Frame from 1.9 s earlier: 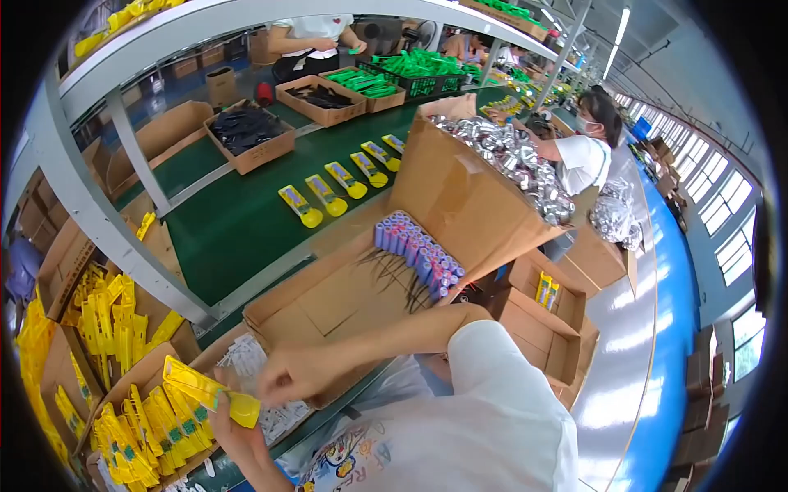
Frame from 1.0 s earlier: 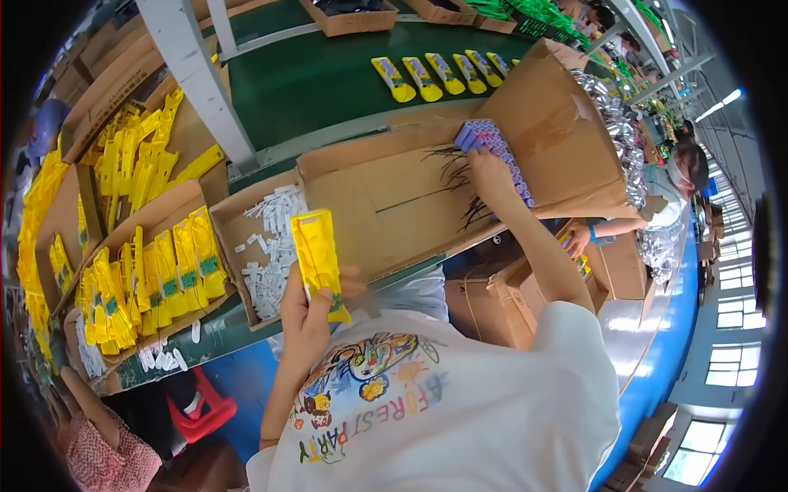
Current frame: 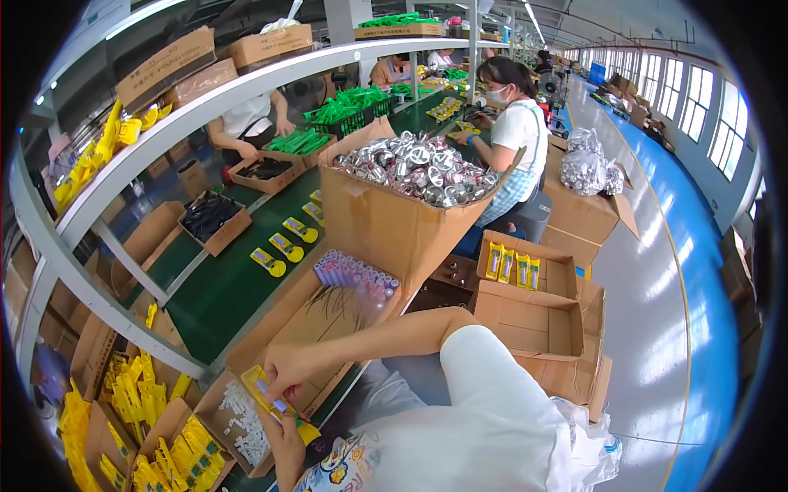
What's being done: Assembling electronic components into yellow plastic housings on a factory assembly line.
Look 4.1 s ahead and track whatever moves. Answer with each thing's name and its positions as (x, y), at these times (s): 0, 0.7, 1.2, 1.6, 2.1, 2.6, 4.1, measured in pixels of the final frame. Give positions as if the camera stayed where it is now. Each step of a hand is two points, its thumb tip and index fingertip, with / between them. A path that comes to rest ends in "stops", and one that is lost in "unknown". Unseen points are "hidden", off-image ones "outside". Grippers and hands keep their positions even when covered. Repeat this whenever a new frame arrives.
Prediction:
yellow plastic housing: (278, 405) outside (230, 483) (240, 473) (241, 458) (236, 334) (234, 290)
yellow plastic housing: hidden (203, 447) (203, 447) (203, 447) (203, 447) (203, 447) (258, 425)
purple cylindrical battery: (271, 396) outside (218, 480) (228, 470) (228, 451) (223, 321) (229, 292)
small white plastic clip: hidden hidden hidden (244, 417) (227, 435) hidden hidden
left hand: (285, 411)/(266, 391) outside (242, 481)/(232, 473) (257, 474)/(241, 462) (242, 451)/(244, 443) (217, 450)/(211, 444) (265, 433)/(253, 416)
right hand: (268, 401)/(281, 396) (228, 413)/(225, 412) (252, 415)/(247, 416) (246, 413)/(241, 415) (224, 426)/(227, 419) (215, 300)/(207, 302) (376, 297)/(373, 290)

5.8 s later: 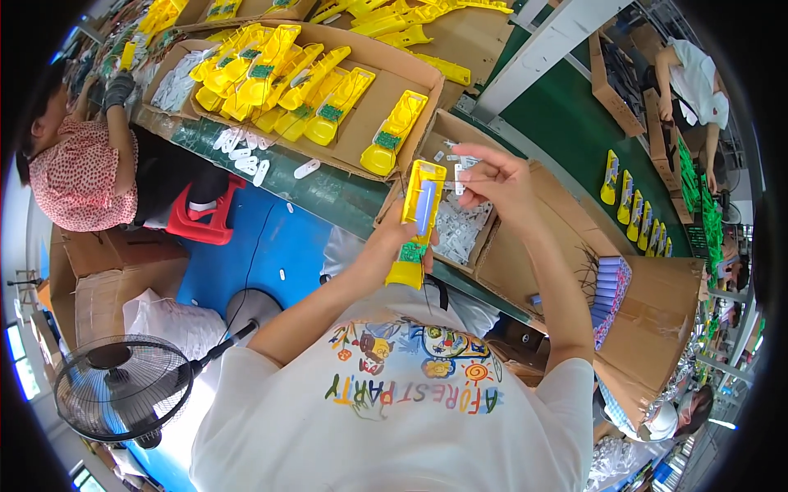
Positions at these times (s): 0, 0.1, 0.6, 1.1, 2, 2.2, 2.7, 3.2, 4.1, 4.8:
yellow plastic housing: (417, 221) (423, 223) (427, 220) (439, 230) (608, 172) stops
yellow plastic housing: (394, 132) (394, 132) (394, 132) (394, 132) (441, 152) (471, 185) (479, 208) (493, 256) (357, 198) (420, 223)
purple cylindrical battery: (425, 207) (430, 204) (430, 202) (445, 217) (611, 167) stops
purple cylindrical battery: hidden hidden hidden hidden (554, 293) (554, 293) (554, 293) (555, 256) (353, 176) (426, 202)
left hand: (417, 230)/(426, 203) (428, 229)/(432, 208) (436, 221)/(441, 209) (449, 231)/(453, 215) (458, 166)/(450, 137) (477, 221)/(471, 172) (472, 226)/(474, 199) (486, 269)/(499, 248) (357, 204)/(364, 189) (427, 224)/(430, 206)
right hand: (463, 176)/(454, 161) (459, 172)/(451, 163) (467, 196)/(477, 208) (470, 199)/(477, 202) (492, 201)/(486, 168) (498, 194)/(495, 191) (471, 246)/(480, 245) (552, 271)/(555, 249) (419, 191)/(418, 186) (446, 168)/(447, 150)

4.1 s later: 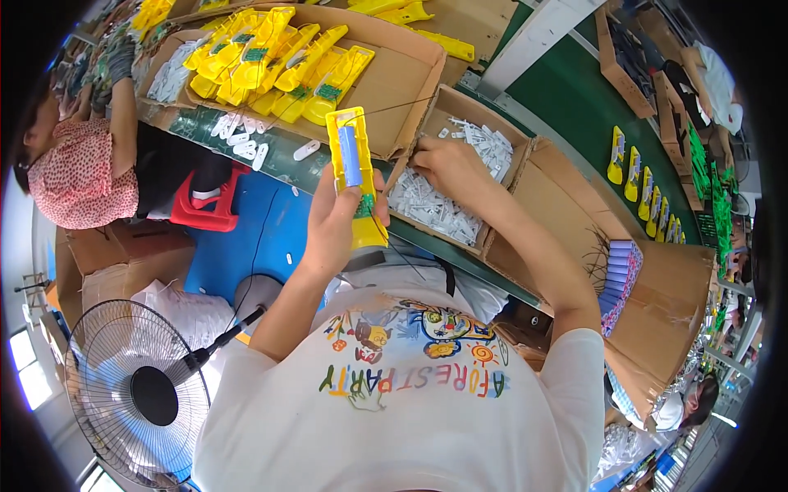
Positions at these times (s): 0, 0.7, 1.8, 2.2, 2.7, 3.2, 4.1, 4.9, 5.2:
yellow plastic housing: (357, 178) (425, 204) (448, 199) (617, 134) (621, 157) stops
yellow plastic housing: (337, 84) (337, 84) (337, 84) (353, 67) (443, 136) (482, 192) (482, 229) (385, 197) (416, 205)
purple cylindrical battery: (351, 156) (430, 181) (457, 193) (626, 128) (616, 145) stops
purple cylindrical battery: (574, 301) (574, 301) (574, 301) (574, 301) (574, 301) (574, 301) (507, 199) (387, 175) (424, 184)
small white plastic clip: hidden (443, 138) (472, 155) hidden hidden hidden hidden hidden hidden
left hand: (358, 185)/(365, 169) (431, 205)/(434, 185) (452, 214)/(452, 187) (336, 80)/(332, 60) (465, 143)/(467, 119) (490, 206)/(492, 180) (486, 247)/(498, 202) (391, 212)/(399, 173) (421, 205)/(428, 180)
right hand: (424, 170)/(422, 166) (450, 146)/(450, 128) (484, 164)/(487, 158) (637, 121)/(637, 118) (485, 204)/(472, 193) (491, 223)/(501, 225) (495, 247)/(494, 215) (442, 164)/(439, 159) (443, 167)/(449, 150)

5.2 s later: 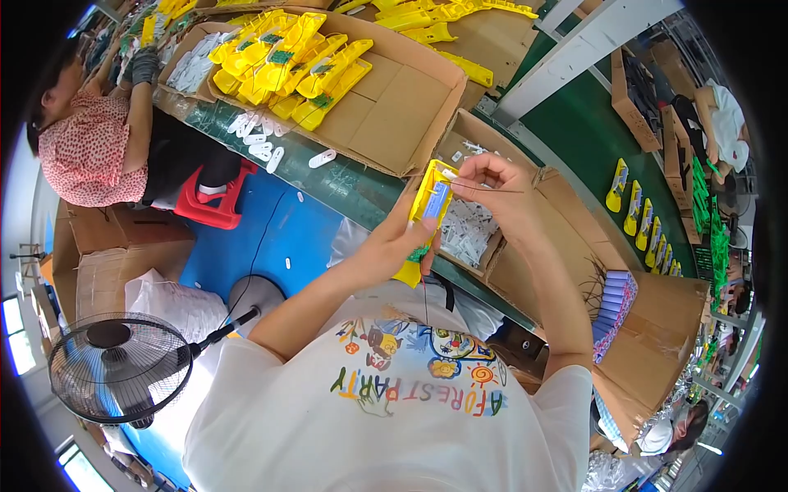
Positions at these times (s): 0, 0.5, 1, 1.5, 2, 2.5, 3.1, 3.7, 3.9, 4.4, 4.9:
yellow plastic housing: (425, 221) (533, 195) (617, 173) stops
yellow plastic housing: hidden hidden hidden (382, 102) (448, 160) (503, 206) (523, 254) (505, 244) (495, 232) (431, 209) (449, 220)
bunch of yellow housings: (277, 54) (277, 54) (361, 73) (367, 100) stops
purple cylindrical battery: (435, 202) (556, 185) (620, 168) stops
purple cylindrical battery: hidden hidden hidden hidden hidden hidden (576, 325) (513, 248) (500, 231) (435, 191) (454, 203)
left hand: (431, 223)/(438, 199) (462, 218)/(478, 175) (356, 82)/(343, 55) (375, 93)/(333, 75) (435, 130)/(457, 142) (488, 226)/(488, 182) (492, 268)/(504, 242) (494, 274)/(509, 221) (484, 269)/(496, 212) (437, 212)/(442, 192) (456, 223)/(460, 205)
right hand: (455, 187)/(462, 171) (576, 159)/(571, 146) (635, 145)/(631, 143) (532, 202)/(529, 197) (478, 208)/(471, 196) (488, 233)/(499, 229) (574, 331)/(583, 329) (512, 249)/(513, 292) (485, 243)/(496, 272) (477, 187)/(476, 175) (484, 183)/(480, 162)

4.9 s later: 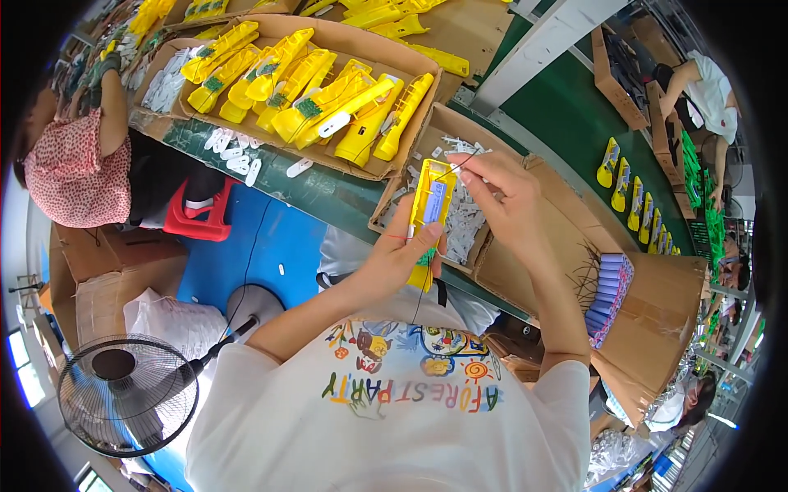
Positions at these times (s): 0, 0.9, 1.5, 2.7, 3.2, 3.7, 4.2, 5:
yellow plastic housing: (430, 221) (599, 148) (604, 160) stops
yellow plastic housing: hidden (314, 74) (445, 186) (476, 219) (462, 212) (458, 223) (473, 229) (410, 199)
purple cylindrical battery: (433, 204) (607, 138) (604, 155) stops
purple cylindrical battery: (514, 233) (514, 233) hidden (502, 237) (532, 207) (536, 209) (496, 234) (403, 183)
left hand: (438, 223)/(442, 203) (318, 99)/(323, 78) (462, 217)/(467, 170) (487, 258)/(483, 201) (471, 228)/(475, 192) (476, 240)/(481, 205) (474, 259)/(483, 211) (414, 214)/(410, 185)
right hand: (465, 179)/(459, 158) (613, 126)/(615, 124) (487, 191)/(480, 181) (491, 246)/(506, 239) (530, 209)/(545, 211) (485, 255)/(493, 257) (496, 247)/(496, 252) (465, 193)/(462, 183)

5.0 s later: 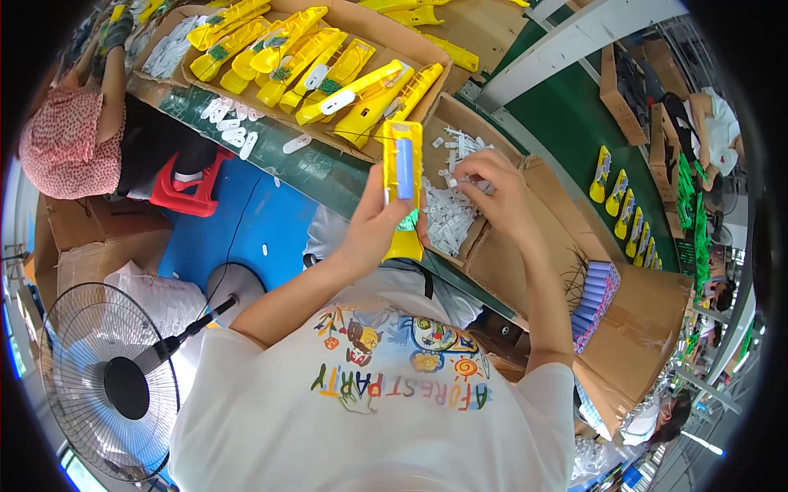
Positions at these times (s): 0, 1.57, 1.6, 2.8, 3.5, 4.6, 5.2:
yellow plastic housing: (403, 188) (601, 175) stops
yellow plastic housing: hidden (301, 33) (331, 50) (508, 249) (504, 265) (484, 235) (399, 186)
purple cylindrical battery: (404, 169) hidden hidden (609, 175) stops
purple cylindrical battery: hidden hidden hidden hidden (554, 333) (493, 226) (400, 164)
left hand: (412, 201)/(410, 172) (353, 86)/(357, 60) (366, 80)/(363, 58) (497, 270)/(514, 248) (494, 288)/(510, 261) (483, 261)/(498, 223) (409, 205)/(409, 157)
right hand: (463, 186)/(461, 175) (604, 133)/(606, 124) (598, 121)/(600, 109) (537, 294)/(538, 284) (553, 334)/(562, 333) (492, 271)/(494, 238) (452, 170)/(458, 159)

